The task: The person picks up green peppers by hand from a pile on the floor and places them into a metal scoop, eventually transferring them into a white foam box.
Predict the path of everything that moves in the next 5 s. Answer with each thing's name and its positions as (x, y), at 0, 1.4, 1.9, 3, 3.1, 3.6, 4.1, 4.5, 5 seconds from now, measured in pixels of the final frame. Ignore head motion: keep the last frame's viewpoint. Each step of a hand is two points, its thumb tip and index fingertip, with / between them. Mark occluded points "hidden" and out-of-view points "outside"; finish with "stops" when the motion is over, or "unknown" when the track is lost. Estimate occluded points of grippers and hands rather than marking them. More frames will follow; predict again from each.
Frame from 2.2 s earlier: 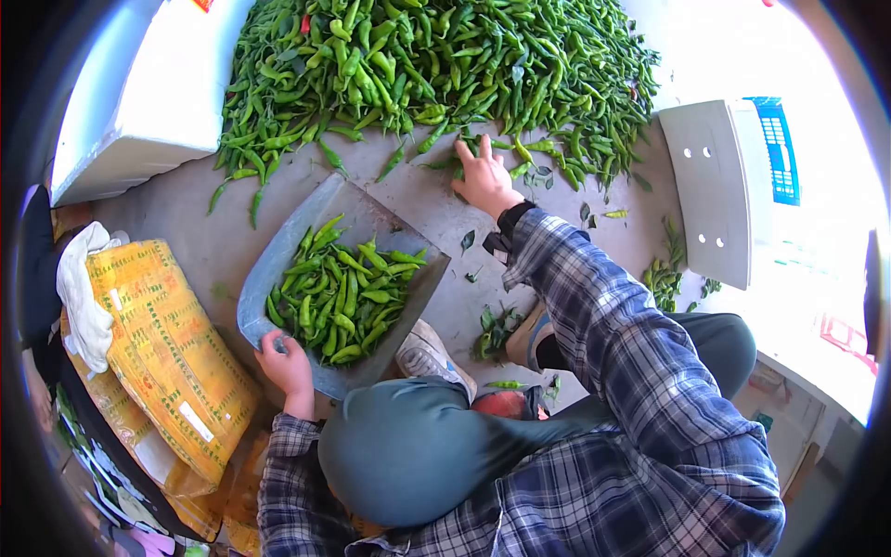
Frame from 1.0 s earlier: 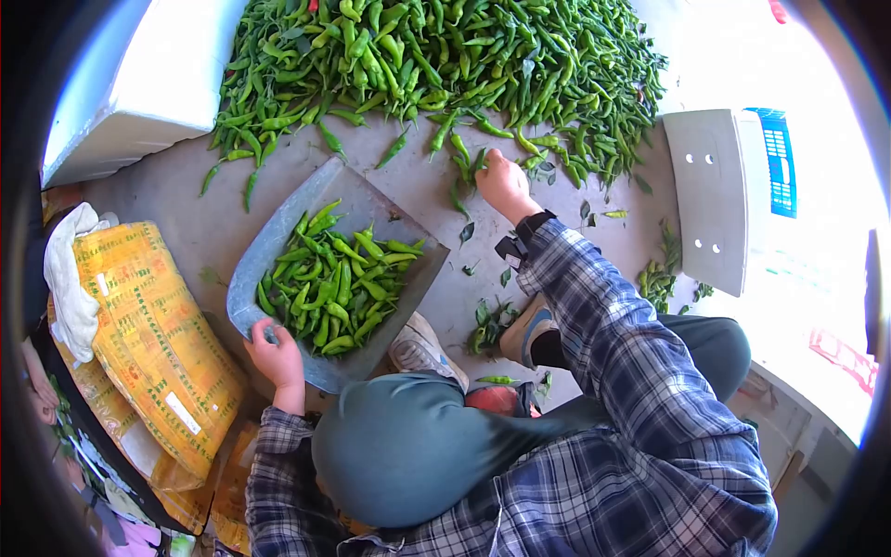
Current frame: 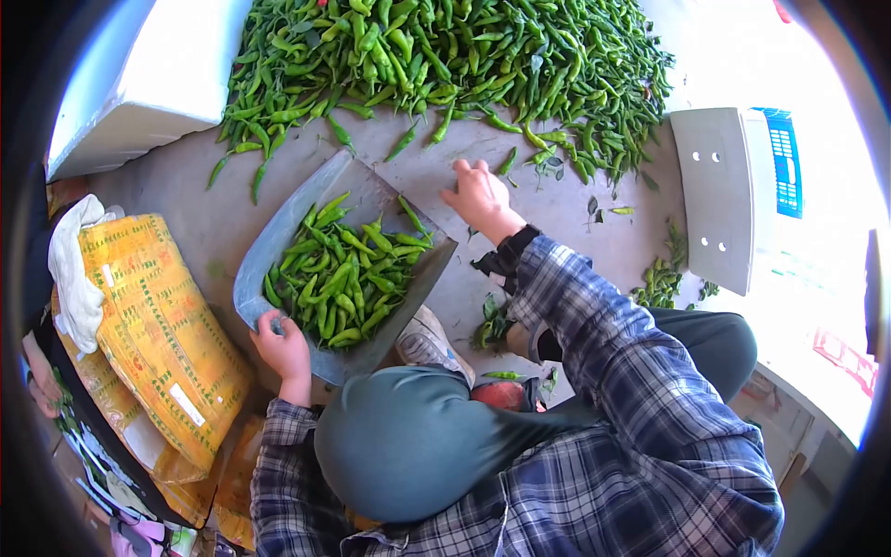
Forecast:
right hand: (446, 197)/(456, 178) (475, 176)/(455, 156) (410, 161)/(414, 145) (389, 153)/(370, 140) (404, 153)/(383, 139) (424, 111)/(434, 105) (459, 163)/(467, 160) (429, 209)/(443, 210) (335, 292)/(335, 279)

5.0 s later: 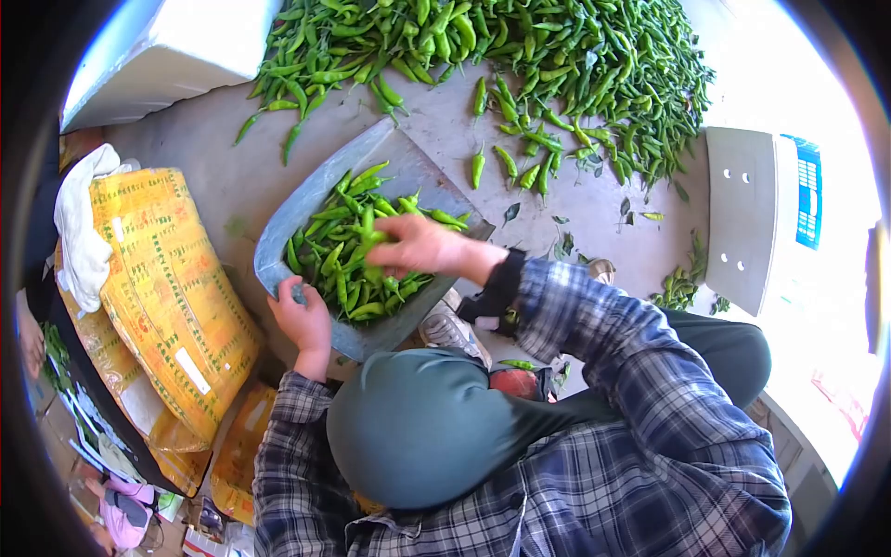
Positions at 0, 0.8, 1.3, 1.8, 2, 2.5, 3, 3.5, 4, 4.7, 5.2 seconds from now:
metal scoop: (369, 242) (372, 240) (374, 238) (372, 237) (369, 240) (369, 235) (370, 246) (360, 273) (380, 272) hidden hidden
handful of green peppers: hidden hidden hidden hidden hidden hidden (565, 216) (639, 291) (674, 303) (705, 227) (672, 236)
left hand: (305, 287)/(296, 278) (304, 287)/(297, 279) (304, 288)/(296, 280) (306, 290)/(299, 281) (303, 290)/(295, 284) (310, 291)/(297, 288) (319, 312)/(297, 297) (336, 364)/(322, 346) (403, 376)/(399, 363) unknown
right hand: (371, 263)/(370, 250) (483, 161)/(496, 154) (496, 113)/(497, 103) (505, 200)/(510, 199) (505, 114)/(514, 117) (478, 156)/(487, 157) (555, 190)/(539, 186) (653, 271)/(632, 256) (692, 293)/(668, 282) (735, 213)/(708, 197) (693, 217)/(678, 211)

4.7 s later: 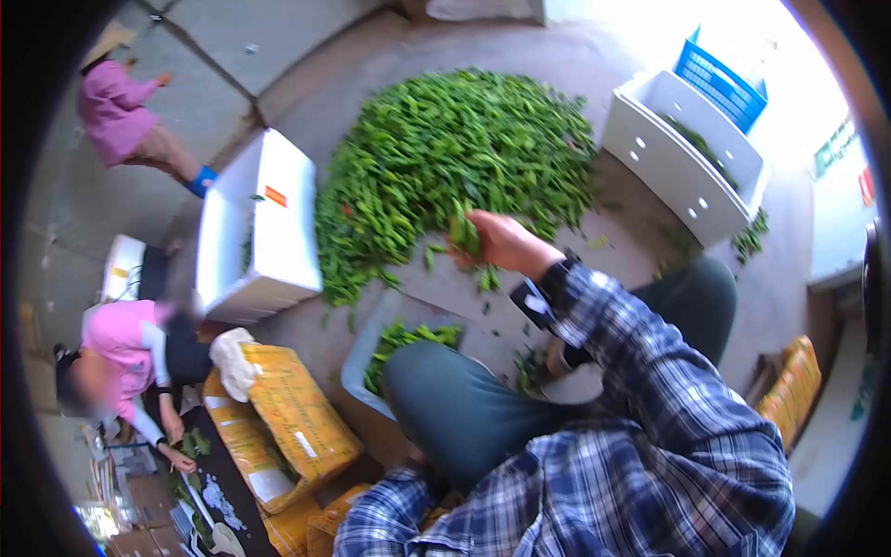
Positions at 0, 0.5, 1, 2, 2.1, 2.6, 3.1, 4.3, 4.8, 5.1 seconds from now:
handful of green peppers: (465, 235) (492, 250) (669, 98) hidden hidden hidden hidden hidden hidden hidden
right hand: (472, 214)/(453, 224) (493, 231)/(483, 237) (672, 94)/(661, 100) (476, 316)/(479, 324) (488, 323)/(491, 329) (479, 280)/(493, 275) (444, 300)/(454, 302) (453, 307)/(457, 303) (468, 312)/(471, 311) (476, 325)/(474, 319)

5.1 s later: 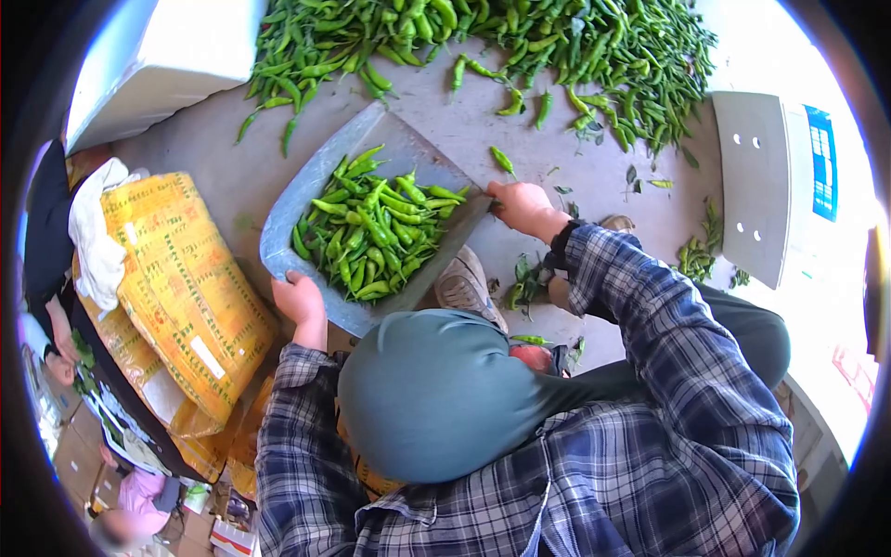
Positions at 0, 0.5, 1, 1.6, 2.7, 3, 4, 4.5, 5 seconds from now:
metal scoop: (373, 223) (372, 221) (373, 220) (373, 223) (373, 220) (384, 199) (376, 214) stops
curved green pepper: (514, 103) (514, 103) (514, 103) (517, 136) hidden hidden hidden hidden hidden
left hand: (289, 268)/(285, 262) (289, 271)/(283, 264) (290, 270)/(283, 262) (290, 271)/(284, 263) (290, 271)/(282, 263) (363, 242)/(341, 218) (301, 262)/(261, 243) (299, 267)/(256, 251) (297, 268)/(255, 251)
right hand: (497, 210)/(494, 197) (504, 186)/(510, 184) (484, 141)/(493, 135) (523, 132)/(528, 139) (473, 131)/(470, 113) (405, 200)/(405, 199) (469, 78)/(472, 65) (458, 116)/(458, 100) (503, 105)/(497, 83)

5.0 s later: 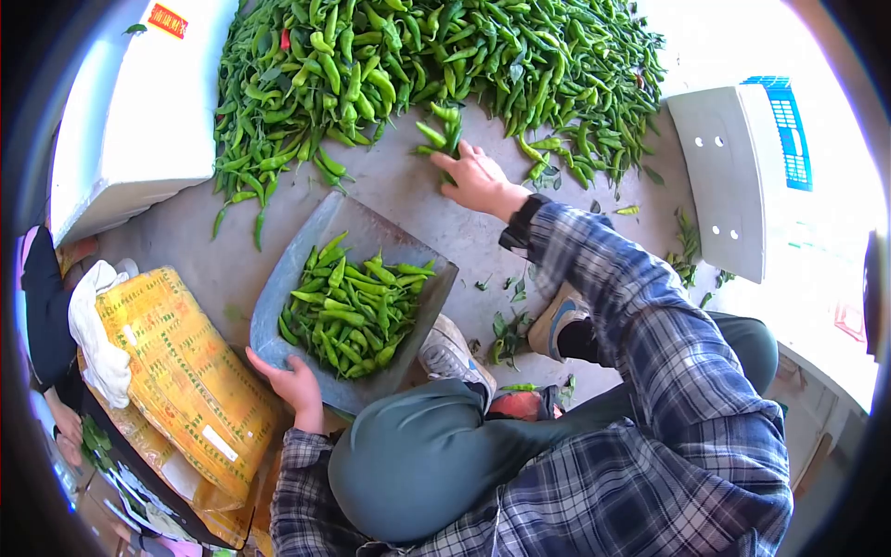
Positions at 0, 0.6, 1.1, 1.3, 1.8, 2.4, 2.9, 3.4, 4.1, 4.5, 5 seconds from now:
light green pepper: (430, 134) (402, 151) stops
short green pepper: hidden (417, 173) (417, 173) (417, 173) (417, 173) (417, 173) (417, 173) (417, 173) (417, 173) (417, 173) (396, 214)
right hand: (453, 174)/(444, 152) (442, 216)/(454, 196) (452, 229)/(467, 220) (418, 261)/(425, 251) (486, 196)/(492, 184) (437, 174)/(451, 167) (479, 245)/(481, 227) (447, 125)/(464, 112) (476, 159)/(491, 145) (487, 146)/(483, 135) (406, 205)/(407, 189)

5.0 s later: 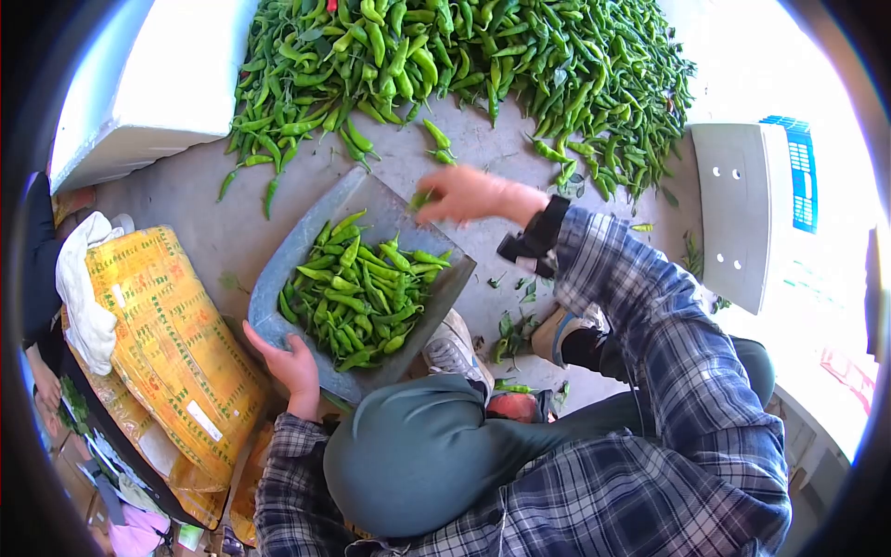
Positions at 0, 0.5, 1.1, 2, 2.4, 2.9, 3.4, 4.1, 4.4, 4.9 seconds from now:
tapered green pepper: hidden hidden hidden (446, 171) (446, 171) (446, 171) (446, 171) (446, 171) (446, 171) (406, 196)
right hand: (436, 191)/(439, 175) (418, 212)/(418, 197) (482, 178)/(469, 152) (489, 184)/(495, 170) (542, 164)/(550, 151) (749, 155)/(750, 160) (603, 179)/(602, 179) (441, 268)/(441, 239) (501, 194)/(496, 186) (408, 210)/(410, 198)

